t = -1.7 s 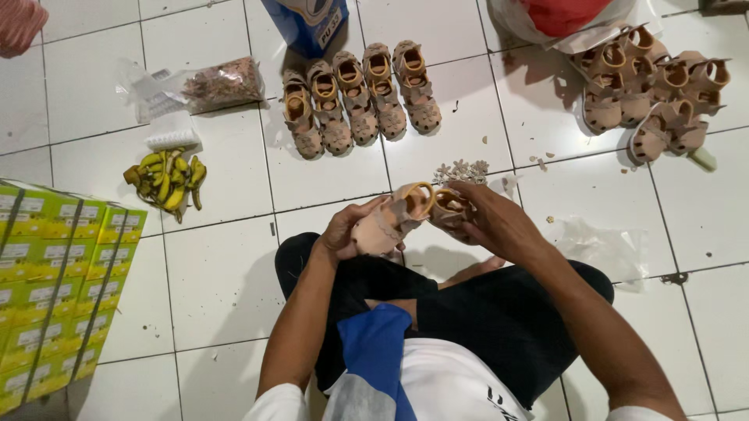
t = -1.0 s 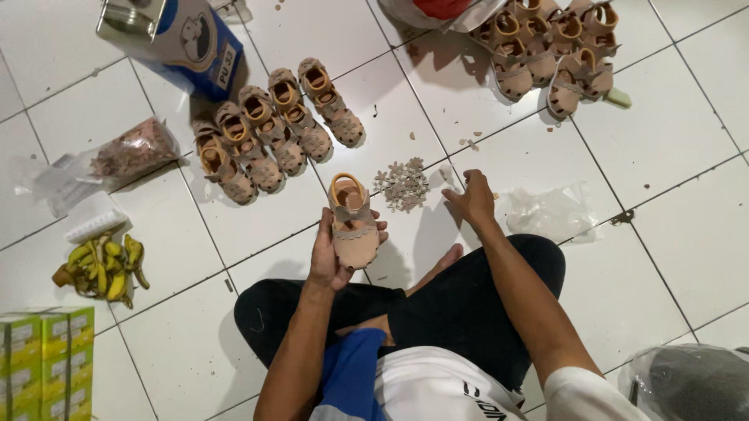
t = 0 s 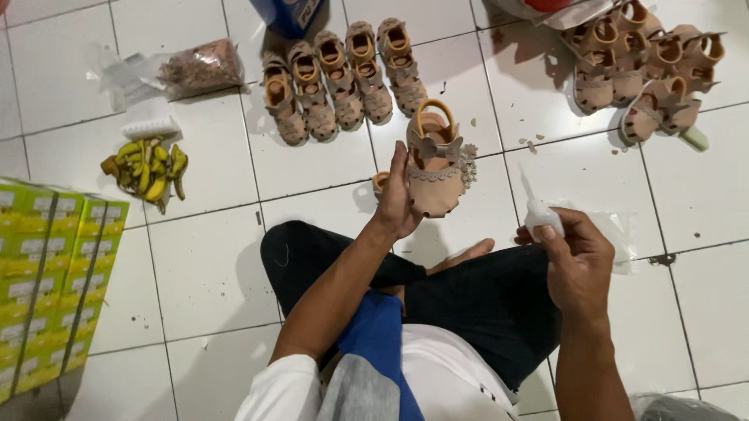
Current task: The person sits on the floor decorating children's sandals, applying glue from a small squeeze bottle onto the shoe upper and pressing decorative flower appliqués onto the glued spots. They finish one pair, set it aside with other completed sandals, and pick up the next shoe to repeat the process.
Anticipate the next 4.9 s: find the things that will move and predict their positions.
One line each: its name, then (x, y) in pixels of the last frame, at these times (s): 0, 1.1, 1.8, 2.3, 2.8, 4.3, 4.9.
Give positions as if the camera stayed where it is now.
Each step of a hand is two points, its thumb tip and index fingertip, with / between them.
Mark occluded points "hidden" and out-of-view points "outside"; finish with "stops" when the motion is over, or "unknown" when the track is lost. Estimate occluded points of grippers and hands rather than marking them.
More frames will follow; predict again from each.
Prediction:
tan child's sandal: (434, 160) (397, 166) (406, 161) (410, 157) (411, 153) (404, 148) (397, 145)
small glue squeeze bottle: (541, 218) (476, 238) (484, 233) (487, 228) (494, 220) (528, 197) (499, 154)
left hand: (400, 144)/(442, 142) (360, 161)/(399, 149) (369, 155)/(405, 141) (373, 152)/(410, 138) (375, 146)/(411, 133) (369, 140)/(409, 133) (365, 130)/(411, 133)
right hand: (541, 224)/(539, 211) (464, 246)/(475, 234) (473, 241)/(486, 232) (476, 236)/(487, 227) (485, 226)/(495, 215) (518, 201)/(527, 186) (490, 146)/(503, 149)

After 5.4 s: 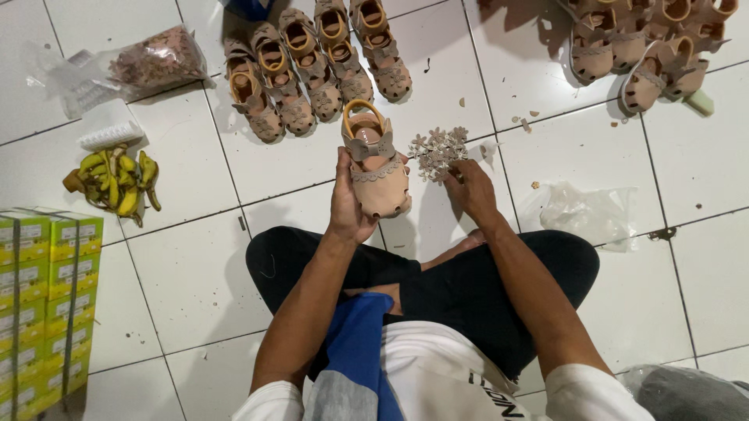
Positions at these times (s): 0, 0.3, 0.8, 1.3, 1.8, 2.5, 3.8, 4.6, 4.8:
tan child's sandal: (374, 160) (372, 163) (387, 168) (410, 186) (407, 175) (407, 173) (405, 176) (416, 183) (420, 185)
tan flower appliqué: (446, 174) (446, 174) (452, 179) (440, 169) (459, 176) (433, 218) (416, 211) (421, 216) (426, 217)
left hand: (338, 150)/(393, 150) (336, 154)/(387, 152) (353, 156)/(400, 148) (375, 164)/(424, 165) (373, 158)/(415, 152) (373, 159)/(410, 147) (368, 162)/(408, 149) (381, 161)/(433, 163) (382, 162)/(431, 160)
right hand: (446, 173)/(450, 162) (443, 174)/(447, 172) (464, 183)/(459, 172) (455, 173)/(451, 164) (473, 175)/(470, 170) (445, 220)/(442, 209) (425, 216)/(430, 214) (451, 215)/(447, 197) (438, 221)/(435, 194)

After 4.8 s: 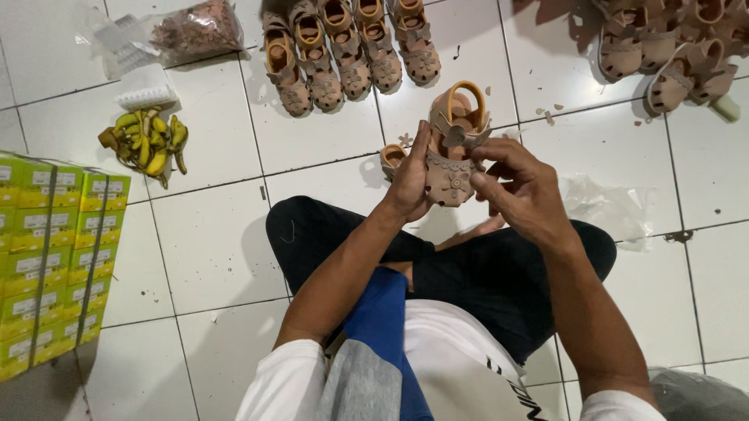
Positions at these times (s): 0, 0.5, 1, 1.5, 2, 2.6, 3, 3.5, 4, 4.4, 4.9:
tan child's sandal: (455, 146) (463, 167) (470, 160) (467, 157) (437, 128) (358, 131) (355, 138) stops
tan child's sandal: (392, 160) (392, 160) (392, 160) (392, 160) (392, 160) (392, 160) (391, 165) (417, 161) (431, 124) (443, 102) (417, 95)
small glue squeeze bottle: (510, 138) (510, 138) (510, 138) (510, 138) (510, 138) (510, 138) (510, 138) (510, 138) (510, 138) (516, 137) (565, 164)
tan flower appliqué: (456, 181) (448, 198) (458, 198) (454, 196) (446, 160) (367, 150) stops
left hand: (419, 124)/(465, 128) (437, 141)/(472, 144) (446, 123)/(486, 138) (439, 124)/(468, 134) (399, 114)/(439, 114) (328, 118)/(353, 114) (313, 114)/(327, 118) (397, 144)/(418, 138) (380, 120)/(425, 120) (390, 113)/(443, 118) (385, 84)/(429, 72)
right hand: (472, 180)/(470, 155) (451, 208)/(452, 214) (472, 207)/(462, 201) (455, 199)/(454, 201) (453, 184)/(466, 139) (423, 189)/(428, 162) (410, 176)/(414, 163) (418, 175)/(434, 163) (497, 151)/(525, 139) (503, 124)/(521, 128) (558, 167)/(564, 155)

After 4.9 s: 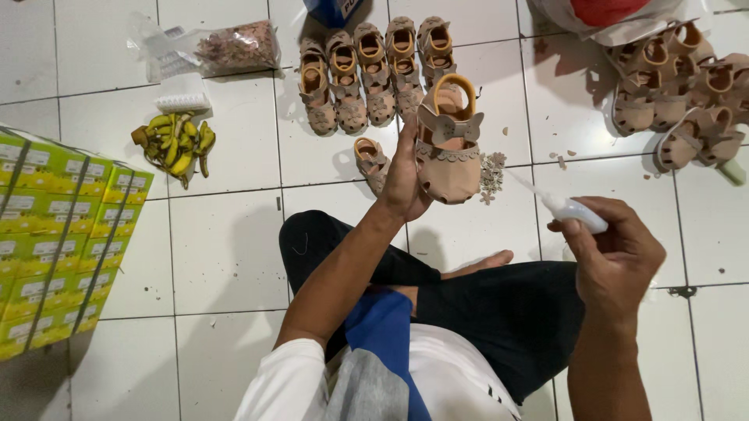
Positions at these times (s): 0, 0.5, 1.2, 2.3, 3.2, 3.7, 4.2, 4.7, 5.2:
tan child's sandal: (448, 141) (426, 156) (422, 150) (429, 150) (447, 141) (459, 126) (461, 115) (450, 129) (468, 147)
small glue squeeze bottle: (575, 213) (560, 236) (546, 233) (537, 230) (539, 223) (559, 170) (529, 174) (522, 176) (522, 176)
left hand: (409, 119)/(451, 113) (413, 120)/(455, 111) (414, 124)/(458, 117) (417, 127)/(459, 121) (420, 128)/(460, 126) (399, 129)/(435, 121) (391, 129)/(432, 126) (393, 135)/(424, 129) (418, 138)/(451, 132)
right hand: (567, 215)/(574, 204) (549, 234)/(570, 220) (541, 234)/(560, 225) (537, 235)/(555, 224) (536, 228)/(554, 219) (543, 174)/(553, 173) (519, 174)/(539, 171) (483, 195)/(490, 197) (512, 206)/(511, 197)

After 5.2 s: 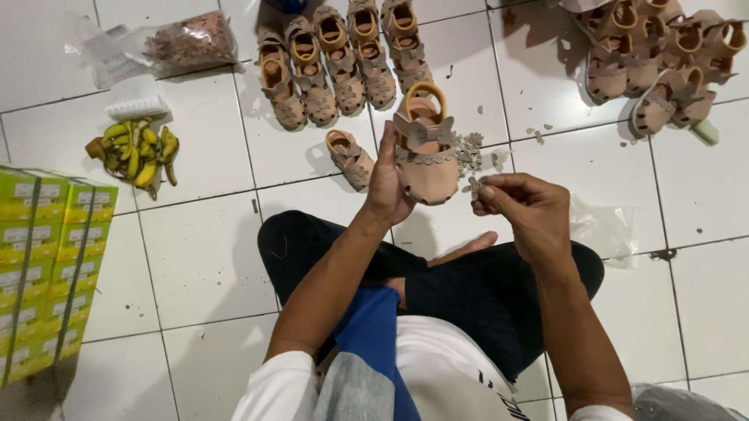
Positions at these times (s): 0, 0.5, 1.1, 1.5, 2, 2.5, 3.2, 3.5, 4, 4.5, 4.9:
tan child's sandal: (426, 146) (436, 150) (436, 152) (437, 155) (452, 154) (463, 167) (464, 169) (462, 170) (454, 165) (430, 138) (439, 152)
tan flower appliqué: (473, 187) (449, 199) (445, 193) (448, 195) (456, 192) (453, 207) (454, 210) (453, 209) (449, 201) (447, 167) (448, 180)
left hand: (388, 127)/(422, 118) (393, 130)/(431, 118) (390, 131)/(432, 120) (391, 137)/(425, 121) (414, 123)/(463, 127) (431, 126)/(472, 141) (437, 127)/(478, 146) (437, 127)/(474, 145) (421, 129)/(461, 138) (384, 130)/(413, 115) (396, 136)/(422, 123)
right hand: (488, 191)/(486, 181) (460, 203)/(465, 199) (459, 196)/(463, 194) (456, 195)/(464, 197) (499, 172)/(484, 157) (452, 213)/(454, 207) (468, 219)/(462, 211) (465, 216)/(458, 207) (448, 207)/(445, 189) (433, 197)/(473, 152) (427, 203)/(466, 141)

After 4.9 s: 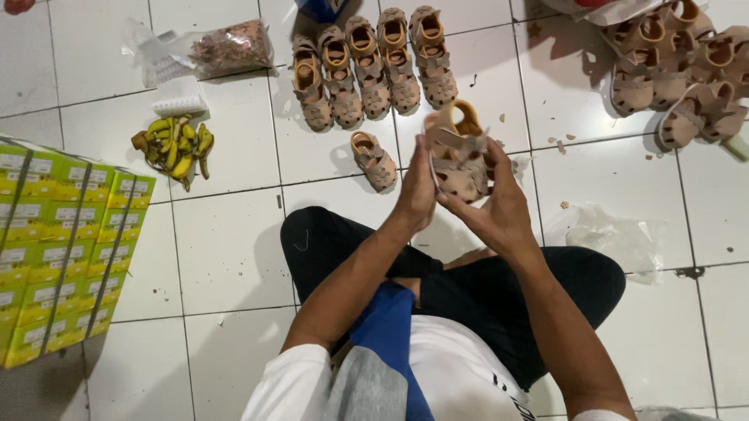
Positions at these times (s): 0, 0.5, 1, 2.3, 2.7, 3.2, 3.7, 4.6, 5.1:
tan child's sandal: (373, 161) (372, 157) (395, 179) (413, 149) (425, 148) (468, 35) stops
tan child's sandal: (459, 154) (479, 185) (461, 190) (459, 201) (447, 198) (474, 78) (482, 69) (485, 76) (485, 76)
tan flower appliqué: (384, 174) (383, 168) (390, 149) (405, 123) (419, 123) hidden hidden hidden hidden
tan flower appliqué: (467, 181) (496, 210) (481, 214) (477, 234) hidden hidden hidden hidden hidden
nested pair of tan sandals: (633, 71) (633, 71) (633, 71) (633, 71) (633, 71) (633, 71) (633, 71) (608, 73) (453, 204)
left hand: (417, 138)/(444, 128) (405, 171)/(358, 160) (369, 144)/(384, 136) (368, 138)/(420, 126) (396, 153)/(432, 147) (389, 140)/(406, 142) (404, 138)/(422, 143) (457, 153)/(465, 163) (431, 178)/(456, 203)
right hand: (444, 202)/(486, 144) (468, 218)/(494, 188) (457, 229)/(474, 189) (452, 249)/(476, 190) (441, 214)/(459, 180) (461, 74)/(473, 62) (470, 69)/(495, 46) (620, 109)/(645, 75) (490, 212)/(483, 170)

